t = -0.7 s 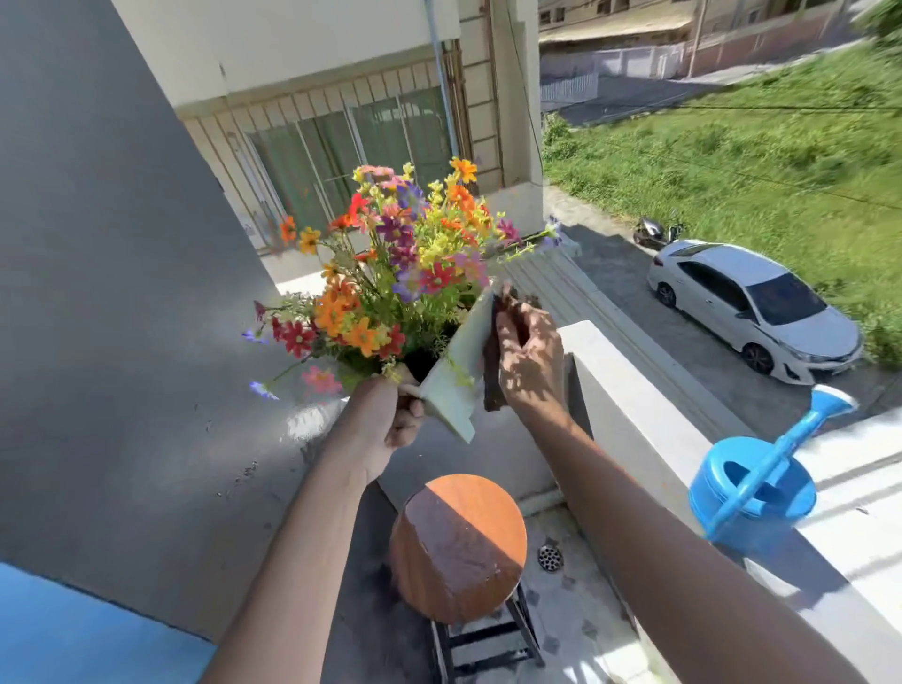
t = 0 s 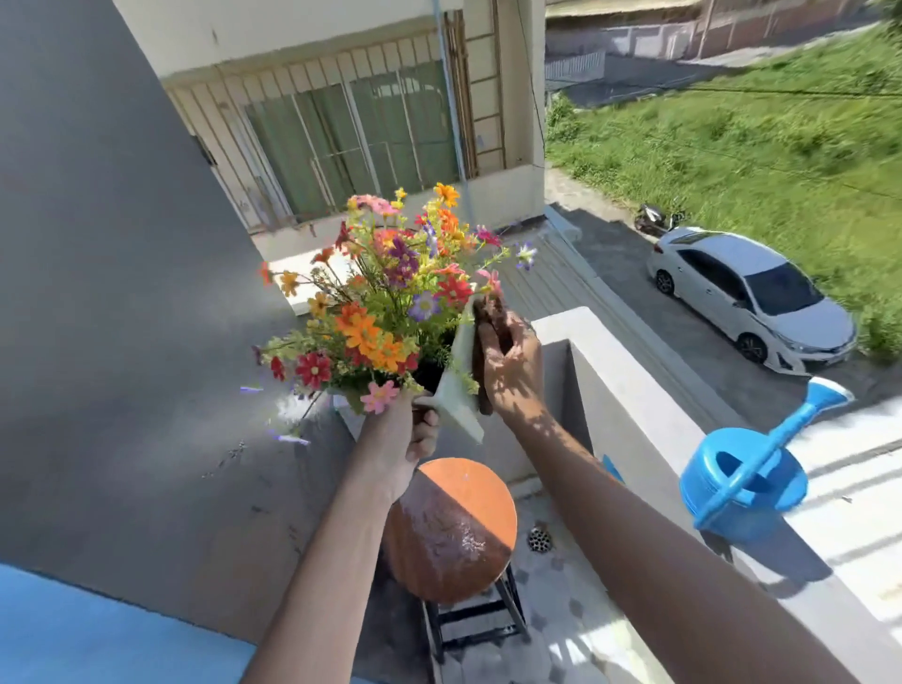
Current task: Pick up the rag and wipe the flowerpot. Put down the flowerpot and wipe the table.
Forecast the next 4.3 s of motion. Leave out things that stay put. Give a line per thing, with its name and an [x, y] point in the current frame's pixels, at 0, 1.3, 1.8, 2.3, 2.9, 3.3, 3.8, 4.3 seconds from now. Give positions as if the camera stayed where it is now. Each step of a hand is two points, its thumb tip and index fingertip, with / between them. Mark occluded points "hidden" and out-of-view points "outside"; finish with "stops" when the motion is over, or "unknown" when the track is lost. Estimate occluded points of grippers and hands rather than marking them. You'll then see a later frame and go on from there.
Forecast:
white flowerpot with colorful flowers: [395, 322] [348, 394] [352, 389] [352, 386] [356, 395] [356, 403] stops
brown rag: [488, 343] [389, 573] [459, 484] [384, 523] [381, 551] [453, 471] [452, 558] [421, 575]
left hand: [418, 397]/[420, 407] [363, 434]/[363, 430] [359, 432]/[366, 427] [360, 427]/[367, 419] [363, 430]/[369, 428] [361, 443]/[370, 436] [373, 453]/[382, 444] [370, 448]/[380, 439]
right hand: [486, 323]/[479, 318] [402, 577]/[386, 559] [471, 496]/[473, 481] [397, 526]/[387, 515] [391, 563]/[380, 545] [462, 482]/[462, 476] [463, 571]/[454, 545] [435, 594]/[426, 564]

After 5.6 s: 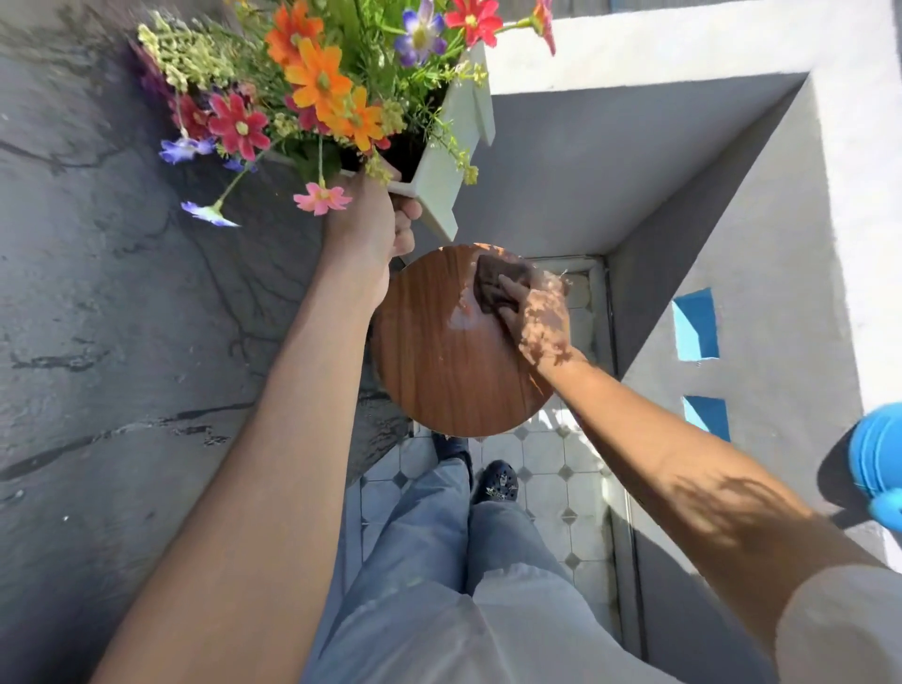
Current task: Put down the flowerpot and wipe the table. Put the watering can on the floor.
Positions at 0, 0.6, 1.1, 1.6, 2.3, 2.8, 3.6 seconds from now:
white flowerpot with colorful flowers: [359, 92] [353, 82] [361, 97] [399, 201] [442, 318] [468, 338] [650, 496]
brown rag: [500, 282] [451, 259] [457, 266] [479, 380] [564, 447] [642, 534] outside
left hand: [375, 193]/[402, 186] [372, 183]/[389, 179] [372, 187]/[389, 192] [405, 297]/[422, 300] [499, 402]/[491, 398] [521, 414]/[522, 420] outside
right hand: [547, 322]/[540, 309] [460, 269]/[453, 249] [471, 282]/[464, 257] [491, 395]/[478, 363] [572, 456]/[561, 446] [658, 553]/[648, 523] outside

